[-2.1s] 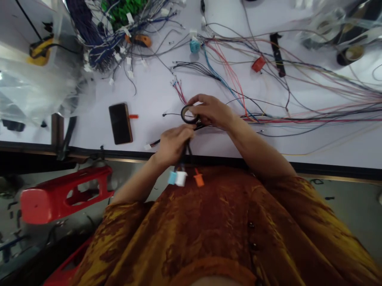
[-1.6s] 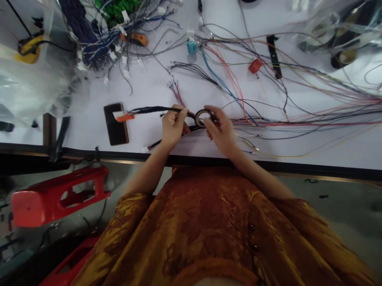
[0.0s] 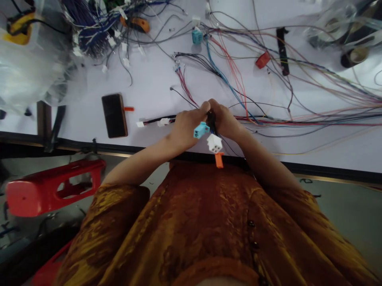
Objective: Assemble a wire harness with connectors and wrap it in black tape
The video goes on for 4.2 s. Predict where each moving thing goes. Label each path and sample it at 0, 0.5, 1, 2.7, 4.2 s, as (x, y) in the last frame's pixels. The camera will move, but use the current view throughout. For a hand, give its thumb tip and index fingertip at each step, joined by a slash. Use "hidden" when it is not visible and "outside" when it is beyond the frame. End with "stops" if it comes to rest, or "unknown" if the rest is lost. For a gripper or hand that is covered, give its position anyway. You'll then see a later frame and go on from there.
black tape roll: hidden (192, 117) (214, 116) hidden hidden
multicolored wire harness with taped branches: (210, 121) (215, 123) (198, 122) (205, 125) (192, 120)
left hand: (206, 118)/(206, 112) (207, 123)/(211, 121) (190, 118)/(190, 118) (201, 129)/(208, 127) (199, 118)/(199, 119)
right hand: (201, 122)/(206, 115) (204, 125)/(197, 112) (215, 113)/(213, 109) unknown

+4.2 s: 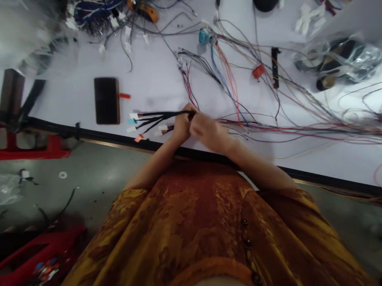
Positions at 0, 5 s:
multicolored wire harness with taped branches: (191, 116) (194, 129)

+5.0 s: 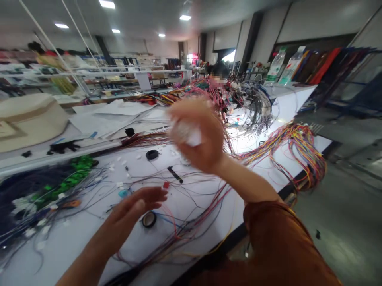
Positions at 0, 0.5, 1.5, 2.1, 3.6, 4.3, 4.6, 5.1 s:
black tape roll: (149, 219) (149, 219) (149, 219) (149, 219) (149, 219) (136, 230) (100, 265) (92, 272)
red and black lead with black connectors: hidden (119, 228) outside (80, 279) outside outside outside outside
small white connector bunch: (187, 133) (187, 189) (186, 235) stops
left hand: (141, 198)/(158, 192) (93, 229)/(113, 226) outside (75, 277)/(85, 275) outside outside outside outside
right hand: (181, 146)/(163, 134) (148, 285)/(147, 271) (164, 234)/(173, 240) (84, 283)/outside outside (136, 228)/(136, 225) (91, 260)/(96, 258) (86, 283)/(94, 276)

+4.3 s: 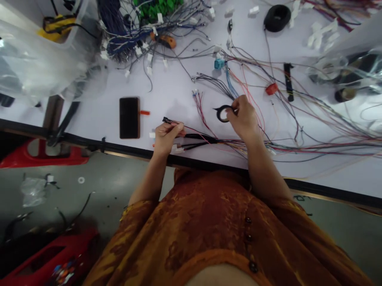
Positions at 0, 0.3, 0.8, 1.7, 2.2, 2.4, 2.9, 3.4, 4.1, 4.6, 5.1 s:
black tape roll: (225, 114) (199, 119) (194, 119) (206, 136) (218, 126) (219, 124) (220, 119) (214, 119) (207, 128) (225, 128) (224, 124)
red and black lead with black connectors: (182, 126) (182, 123) (187, 124) (188, 119) (192, 121) (196, 108) (191, 110) (200, 125) (193, 104) (189, 118) (188, 110)
left hand: (184, 123)/(182, 127) (186, 123)/(184, 127) (191, 125)/(190, 127) (190, 113)/(185, 118) (197, 121)/(193, 119) (207, 113)/(205, 117) (208, 110)/(203, 117) (217, 124)/(216, 127) (210, 110)/(203, 114) (207, 120)/(205, 123) (212, 118)/(210, 121)
right hand: (227, 111)/(228, 108) (195, 110)/(198, 111) (192, 123)/(196, 123) (209, 139)/(205, 130) (219, 117)/(219, 117) (220, 121)/(220, 118) (222, 123)/(218, 110) (220, 136)/(219, 138) (217, 146)/(213, 137) (229, 122)/(226, 118) (228, 128)/(222, 116)

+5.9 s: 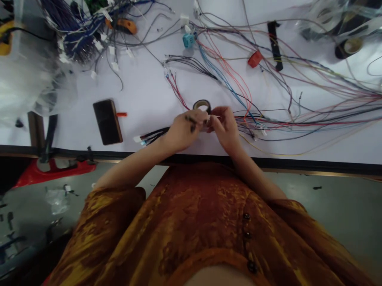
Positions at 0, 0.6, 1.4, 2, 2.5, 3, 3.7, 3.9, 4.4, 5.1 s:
black tape roll: (205, 121) (211, 117) (209, 118) (207, 119) (209, 126) (215, 119) (223, 108) stops
multicolored wire harness with taped branches: (200, 126) (196, 124) (200, 124) (195, 124) (198, 125) (191, 127) stops
red and black lead with black connectors: (162, 98) (160, 104) (220, 103) (159, 109) (160, 111) (160, 102) (160, 101) (160, 100) (172, 118) (159, 121)
right hand: (204, 118)/(205, 117) (208, 121)/(208, 106) (195, 136)/(194, 123) (202, 128)/(204, 124) (206, 131)/(203, 122) unknown

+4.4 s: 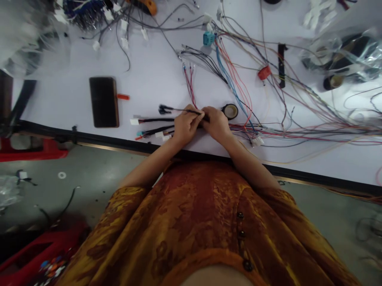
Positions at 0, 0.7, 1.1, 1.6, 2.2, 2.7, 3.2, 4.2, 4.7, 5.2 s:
red and black lead with black connectors: (181, 110) (168, 110) (168, 110) (168, 110) (168, 110) (168, 110) (168, 110) (168, 110) (168, 110) hidden
small white connector bunch: (257, 141) (266, 135) (273, 131) (172, 55) stops
dark blue wire with white connector: hidden hidden hidden hidden hidden hidden hidden (147, 6) (165, 32) (206, 89)
left hand: (204, 114)/(204, 118) (198, 122)/(198, 121) (196, 122)/(197, 121) (194, 101)/(195, 109) (169, 77)/(173, 87) (167, 73)/(156, 64) (112, 34)/(111, 32) (155, 24)/outside (141, 10)/(140, 4) (223, 114)/(222, 90)
right hand: (200, 119)/(200, 119) (234, 127)/(231, 123) (267, 132)/(271, 126) (173, 84)/(166, 47) (227, 109)/(213, 114) (202, 125)/(198, 122) (203, 123)/(198, 121) outside unknown

